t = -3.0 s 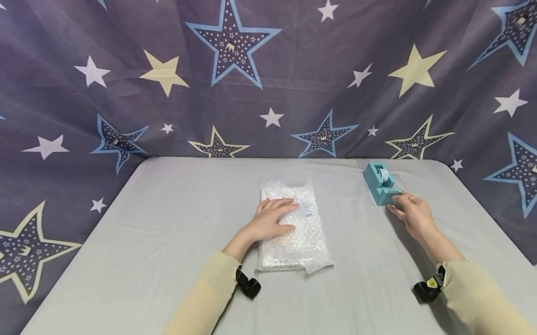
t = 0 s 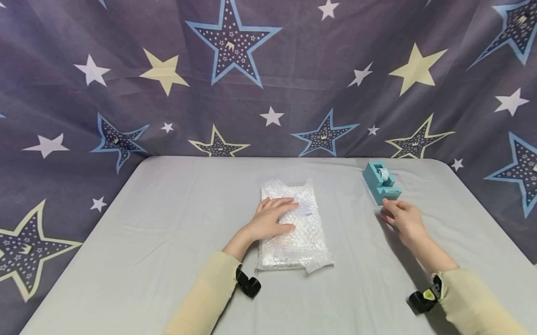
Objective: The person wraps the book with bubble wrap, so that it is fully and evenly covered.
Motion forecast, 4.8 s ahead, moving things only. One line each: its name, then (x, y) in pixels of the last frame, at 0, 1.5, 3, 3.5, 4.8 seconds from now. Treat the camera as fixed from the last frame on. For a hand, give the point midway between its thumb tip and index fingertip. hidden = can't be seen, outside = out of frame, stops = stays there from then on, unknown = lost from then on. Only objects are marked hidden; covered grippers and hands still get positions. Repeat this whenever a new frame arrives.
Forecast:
piece of clear tape: (383, 202) (312, 211) (304, 210) stops
right hand: (375, 202) (310, 211) (297, 207) (300, 206) (303, 207)

